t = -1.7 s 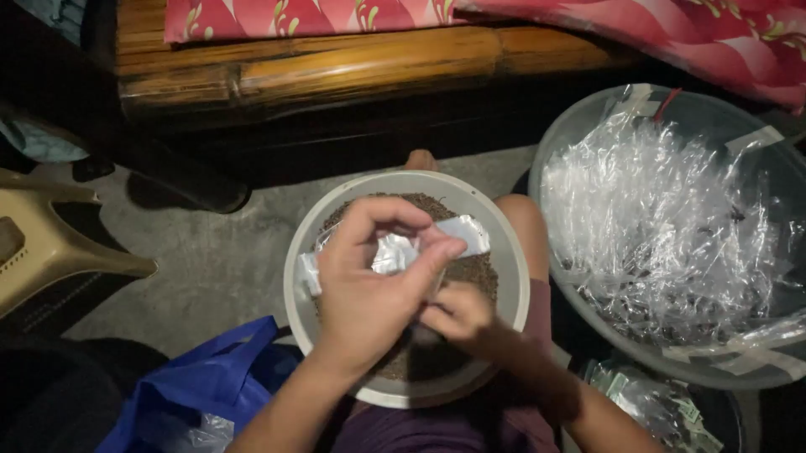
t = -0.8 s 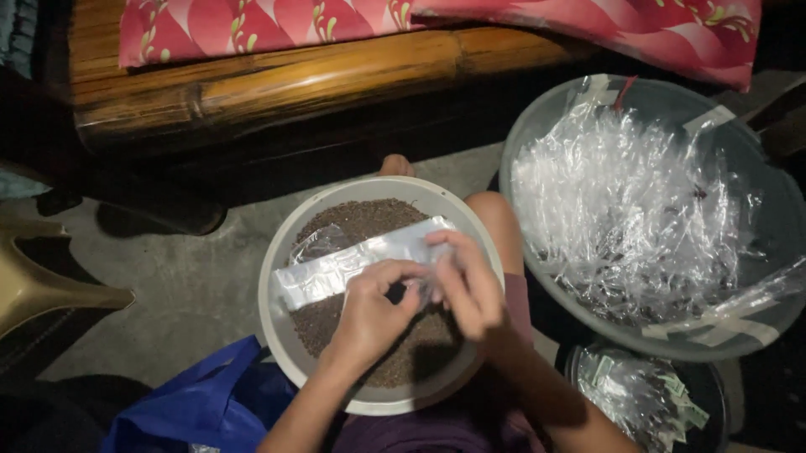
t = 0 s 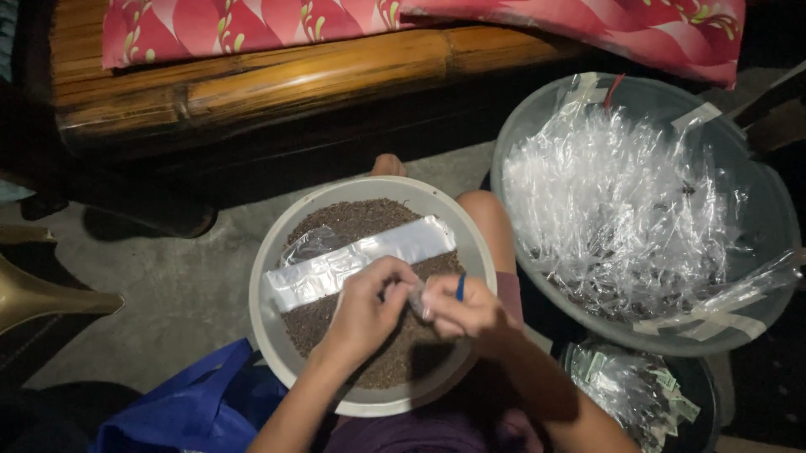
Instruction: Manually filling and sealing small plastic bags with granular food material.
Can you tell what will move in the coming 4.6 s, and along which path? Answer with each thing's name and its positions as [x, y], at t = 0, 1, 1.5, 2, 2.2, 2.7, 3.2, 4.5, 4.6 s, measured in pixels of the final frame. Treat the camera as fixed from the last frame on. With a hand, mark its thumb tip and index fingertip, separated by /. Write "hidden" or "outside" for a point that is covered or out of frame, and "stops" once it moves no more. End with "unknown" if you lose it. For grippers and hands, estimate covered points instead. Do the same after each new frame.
small blue plastic spoon: [461, 288] [450, 270] [444, 260] [417, 278] [445, 263] [455, 256] [465, 250] [455, 256] [450, 263]
small clear plastic bag: [418, 299] [609, 250] hidden hidden hidden hidden hidden hidden hidden
small clear plastic bag: hidden hidden hidden [378, 309] [305, 340] [412, 292] [411, 267] [326, 349] [326, 352]
left hand: [415, 286]/[415, 280] [448, 258]/[447, 260] [434, 252]/[442, 241] [380, 284]/[341, 279] [424, 321]/[406, 315] [436, 262]/[415, 241] [397, 236]/[400, 221] [440, 326]/[422, 307] [446, 320]/[426, 291]
right hand: [431, 297]/[428, 312] [596, 244]/[612, 240] [427, 269]/[413, 255] [409, 274]/[416, 287] [449, 242]/[440, 254] [436, 265]/[421, 249] [436, 259]/[443, 258] [457, 239]/[447, 255] [450, 259]/[439, 268]

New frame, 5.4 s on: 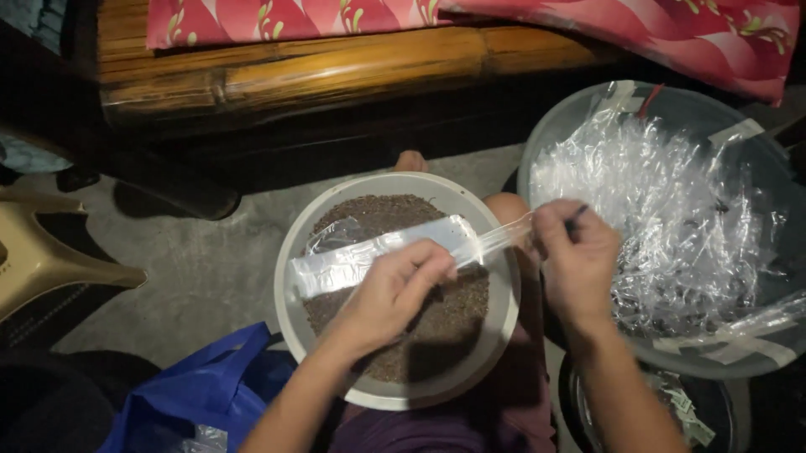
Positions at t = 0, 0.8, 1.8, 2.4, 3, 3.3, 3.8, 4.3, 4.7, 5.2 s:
small blue plastic spoon: [574, 220] [476, 260] hidden hidden hidden [559, 243] [539, 259] [456, 278] hidden hidden
small clear plastic bag: [485, 243] [441, 280] [403, 247] [572, 252] hidden hidden hidden hidden hidden hidden
left hand: [447, 259]/[451, 275] [436, 254]/[439, 248] [344, 188]/[340, 190] [357, 267]/[370, 250] [469, 267]/[471, 268] [454, 249]/[458, 246] [469, 277]/[472, 279] [436, 246]/[439, 238] [401, 264]/[404, 253] [419, 322]/[411, 299]
right hand: [544, 204]/[538, 222] [454, 255]/[457, 262] [469, 304]/[466, 318] [562, 266]/[579, 241] [565, 216]/[583, 206] [569, 214]/[532, 228] [547, 242]/[532, 240] [463, 263]/[463, 226] [394, 278]/[387, 281] [411, 297]/[400, 287]

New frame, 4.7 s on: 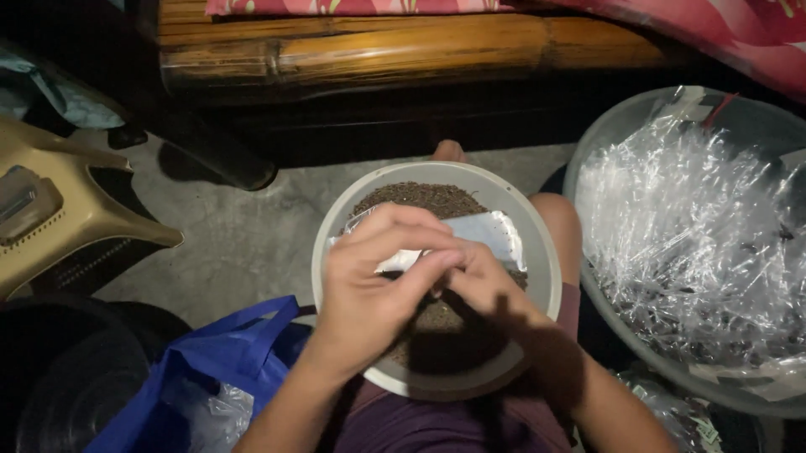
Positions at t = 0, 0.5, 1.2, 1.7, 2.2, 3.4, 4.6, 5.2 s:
small blue plastic spoon: hidden hidden [507, 272] [540, 260] [570, 249] hidden [536, 268] [635, 276]
small clear plastic bag: hidden hidden [382, 331] [460, 301] [517, 240] [489, 263] [500, 277] [619, 285]
left hand: [453, 262]/[458, 251] [478, 326]/[475, 302] [502, 322]/[482, 289] [496, 252]/[489, 230] [524, 239]/[524, 226] [464, 220]/[466, 224] [518, 293]/[505, 270] [507, 196]/[509, 204]
right hand: [432, 272]/[425, 275] [450, 295]/[439, 283] [513, 264]/[500, 276] [513, 256]/[505, 238] [525, 250]/[547, 209] [536, 299]/[532, 277] [512, 263]/[513, 237] [626, 260]/[624, 264]

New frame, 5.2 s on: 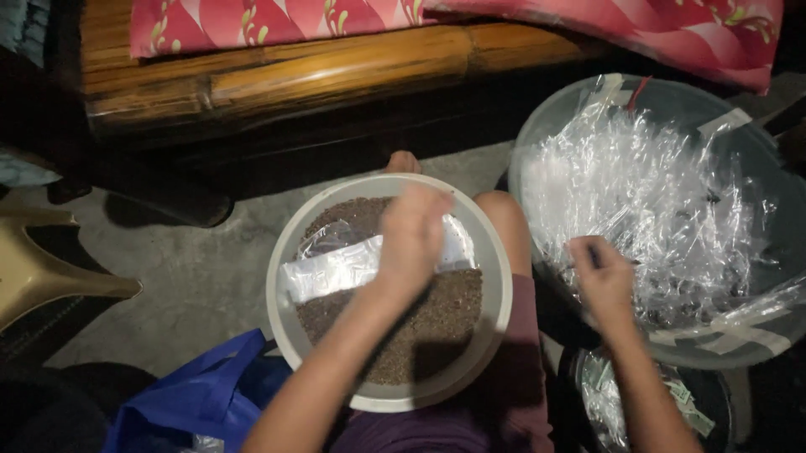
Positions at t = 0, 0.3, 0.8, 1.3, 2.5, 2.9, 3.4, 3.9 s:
small blue plastic spoon: [580, 257] [619, 254] [467, 269] hidden [454, 271] [456, 264] [458, 257] [460, 251]
small clear plastic bag: hidden hidden [445, 255] hidden [408, 311] [414, 296] [422, 277] [435, 281]
left hand: [445, 198]/[449, 204] [460, 271]/[464, 269] [436, 255]/[438, 249] [410, 283]/[410, 270] [446, 317]/[429, 285] [424, 273]/[401, 257] [393, 236]/[394, 236] [424, 274]/[440, 273]
right hand: [572, 243]/[571, 247] [604, 248]/[599, 261] [474, 250]/[458, 238] [400, 278]/[393, 264] [460, 262]/[445, 269] [408, 302]/[387, 279] [465, 253]/[460, 277] [438, 250]/[453, 254]

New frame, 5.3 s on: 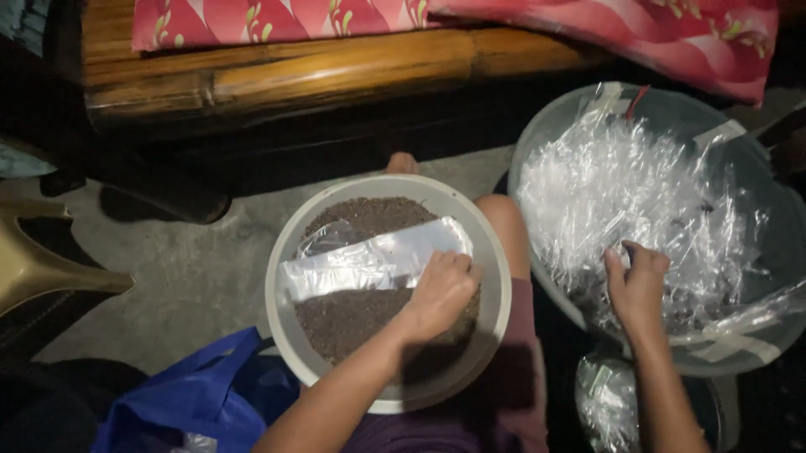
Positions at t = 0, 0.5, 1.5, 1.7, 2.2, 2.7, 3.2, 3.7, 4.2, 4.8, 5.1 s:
small blue plastic spoon: hidden [496, 260] [426, 261] [409, 261] [417, 251] [432, 272] [445, 268] [458, 264] [471, 260] [477, 253] [471, 266]
small clear plastic bag: hidden [462, 267] [388, 267] [386, 275] [381, 299] [375, 325] [427, 288] [471, 256] [438, 286] [443, 285] [450, 296]
left hand: [474, 276]/[471, 279] [446, 269]/[453, 259] [414, 258]/[421, 251] [397, 253]/[407, 241] [383, 292]/[377, 281] [405, 326]/[389, 313] [427, 269]/[406, 242] [426, 282]/[438, 295] [429, 292]/[447, 284] [425, 269]/[430, 266] [447, 297]/[438, 291]
right hand: [607, 253]/[625, 246] [503, 242]/[484, 244] [405, 263]/[398, 276] [382, 269]/[371, 258] [398, 284]/[388, 273] [438, 250]/[431, 268] [473, 304]/[428, 301] [534, 199]/[535, 227] [456, 258]/[440, 246] [451, 251]/[465, 255] [447, 270]/[449, 256]

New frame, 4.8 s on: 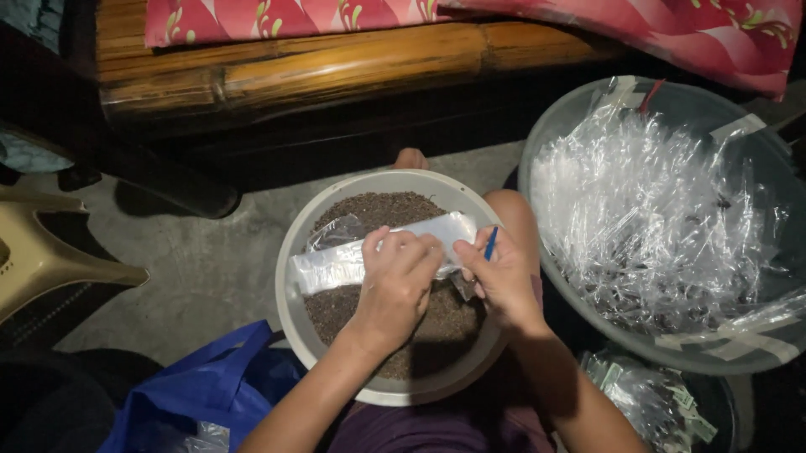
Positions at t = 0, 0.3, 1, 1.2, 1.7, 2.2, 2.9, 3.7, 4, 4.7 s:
small blue plastic spoon: [490, 245] [484, 258] [497, 262] [501, 263] [510, 265] [541, 262] [518, 253] [481, 238] hidden hidden
small clear plastic bag: [456, 277] [463, 287] [594, 269] [654, 260] hidden hidden hidden hidden hidden hidden
small clear plastic bag: hidden hidden hidden hidden hidden hidden [391, 297] [414, 298] [423, 278] [418, 297]
left hand: [438, 259]/[444, 257] [460, 288]/[451, 282] [454, 206]/[453, 194] [477, 272]/[480, 266] [459, 253]/[462, 248] [467, 264]/[473, 263] [397, 264]/[389, 253] [438, 290]/[424, 273] [432, 256]/[401, 231] [418, 251]/[429, 252]
right hand: [464, 244]/[478, 247] [460, 262]/[461, 249] [591, 244]/[595, 245] [639, 256]/[658, 251] [517, 244]/[507, 232] [553, 245]/[539, 237] [412, 274]/[395, 266] [491, 236]/[472, 237] [413, 304]/[404, 292] [417, 338]/[416, 334]

